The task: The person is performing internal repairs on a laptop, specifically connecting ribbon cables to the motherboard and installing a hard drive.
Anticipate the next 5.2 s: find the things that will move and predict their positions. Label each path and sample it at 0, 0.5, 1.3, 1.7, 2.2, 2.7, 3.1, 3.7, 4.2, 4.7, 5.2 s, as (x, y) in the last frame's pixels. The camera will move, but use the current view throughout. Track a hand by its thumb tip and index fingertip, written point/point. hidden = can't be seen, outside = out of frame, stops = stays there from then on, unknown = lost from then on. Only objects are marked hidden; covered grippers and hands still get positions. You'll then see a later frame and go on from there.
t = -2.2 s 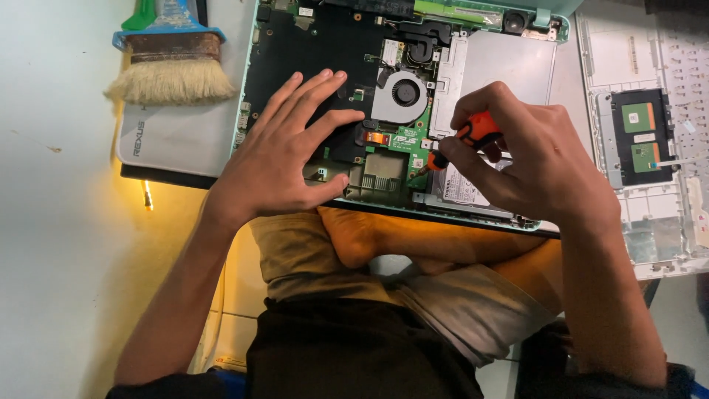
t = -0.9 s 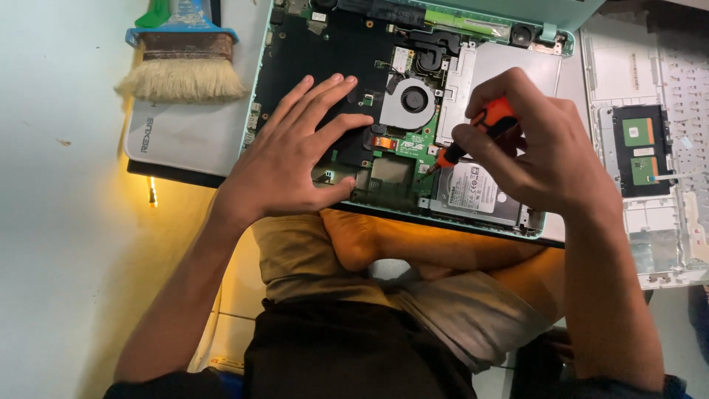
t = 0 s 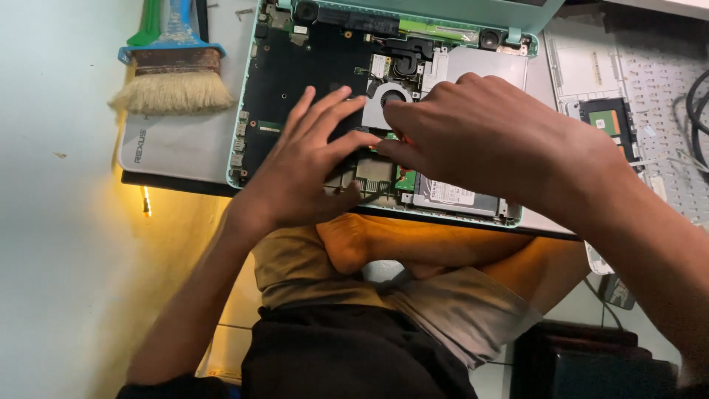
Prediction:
orange and black screwdriver: (405, 140) (403, 146) (400, 155) (403, 158) (426, 148) (413, 154) hidden hidden hidden (415, 140) (419, 152)
left hand: (354, 187)/(372, 141) (388, 189)/(396, 162) (400, 207)/(397, 149) (400, 207)/(399, 153) (402, 207)/(402, 144) (396, 205)/(405, 145) (387, 202)/(388, 175) (380, 206)/(399, 168) (385, 191)/(390, 170) (388, 187)/(394, 170) (386, 192)/(397, 163)
right hand: (384, 146)/(430, 142) (388, 150)/(430, 156) (397, 163)/(437, 162) (397, 165)/(426, 170) (402, 147)/(436, 133) (419, 173)/(408, 137) (398, 174)/(398, 144) (404, 177)/(402, 140) (398, 135)/(423, 142) (378, 152)/(416, 129) (384, 191)/(423, 133)

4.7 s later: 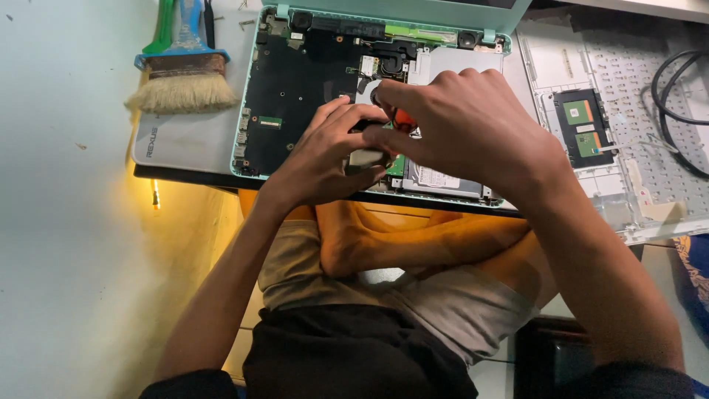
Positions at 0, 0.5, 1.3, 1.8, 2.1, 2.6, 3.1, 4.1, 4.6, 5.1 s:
orange and black screwdriver: (403, 123) (407, 132) (407, 131) (405, 123) (411, 127) (415, 119) (432, 104) (426, 107) (422, 109) (418, 121)
left hand: (382, 170)/(387, 155) (380, 174)/(389, 146) (383, 173)/(390, 144) (385, 171)/(390, 157) (385, 171)/(389, 160) (388, 158)/(383, 150) (392, 138)/(390, 133) (393, 138)/(390, 134) (394, 135)/(389, 129) (395, 136)/(391, 134)
right hand: (371, 134)/(404, 114) (377, 169)/(410, 116) (408, 143)/(391, 113) (378, 137)/(406, 120) (387, 143)/(409, 120) (397, 131)/(415, 115) (418, 111)/(435, 96) (411, 111)/(435, 103) (403, 113)/(433, 105) (410, 125)/(405, 106)

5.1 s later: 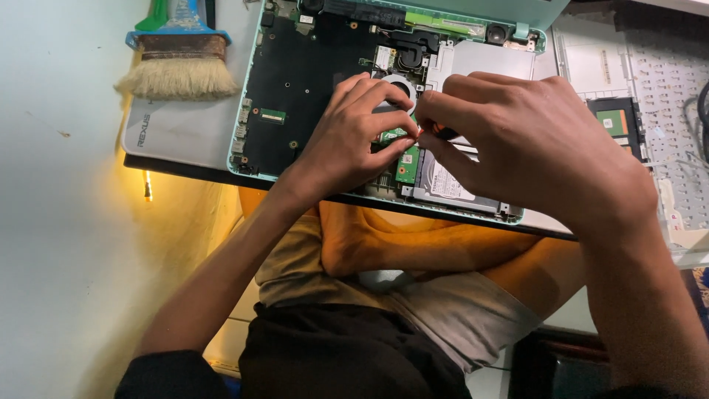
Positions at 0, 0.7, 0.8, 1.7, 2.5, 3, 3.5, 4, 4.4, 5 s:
orange and black screwdriver: (440, 129) (440, 122) (439, 112) (435, 110) (430, 107) (441, 113) (438, 105) (437, 133) (433, 136) (451, 97)
left hand: (411, 140)/(406, 138) (408, 142)/(405, 135) (414, 144)/(407, 140) (399, 150)/(415, 123) (424, 143)/(438, 127) (441, 147)/(438, 130) (435, 141)/(445, 117) (448, 155)/(431, 140) (448, 177)/(436, 142) (437, 138)/(442, 121)
right hand: (430, 132)/(427, 111) (422, 126)/(453, 109) (420, 106)/(452, 93) (397, 107)/(466, 90) (424, 101)/(448, 82) (403, 96)/(503, 129) (435, 108)/(440, 77) (416, 90)/(470, 134) (400, 82)/(464, 117) (411, 112)/(489, 82)

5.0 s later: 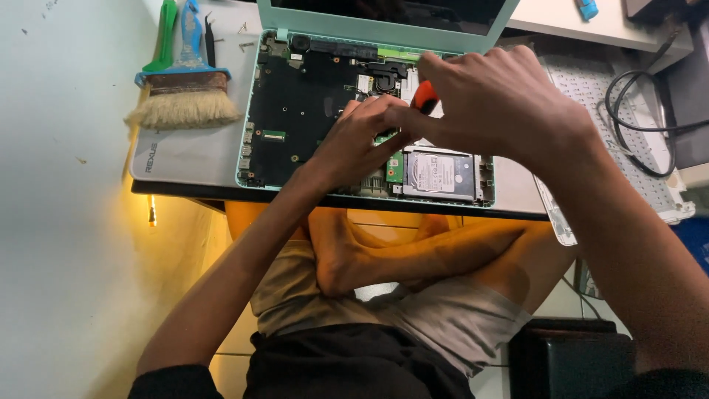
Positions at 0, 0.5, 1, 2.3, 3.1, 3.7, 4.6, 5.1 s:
orange and black screwdriver: (422, 102) (417, 111) (421, 117) (419, 133) (420, 136) (414, 137) (422, 151) (514, 119)
left hand: (413, 139)/(415, 125) (418, 142)/(420, 132) (414, 143)/(413, 133) (266, 123)/(271, 123) (270, 122)/(275, 121) (269, 125)/(273, 124) (278, 131)/(281, 129) (395, 214)/(380, 148)
right hand: (391, 116)/(452, 88) (402, 115)/(442, 102) (392, 95)/(461, 108) (400, 138)/(434, 122) (407, 141)/(417, 134) (397, 141)/(422, 142) (428, 148)/(435, 147) (501, 127)/(515, 103)

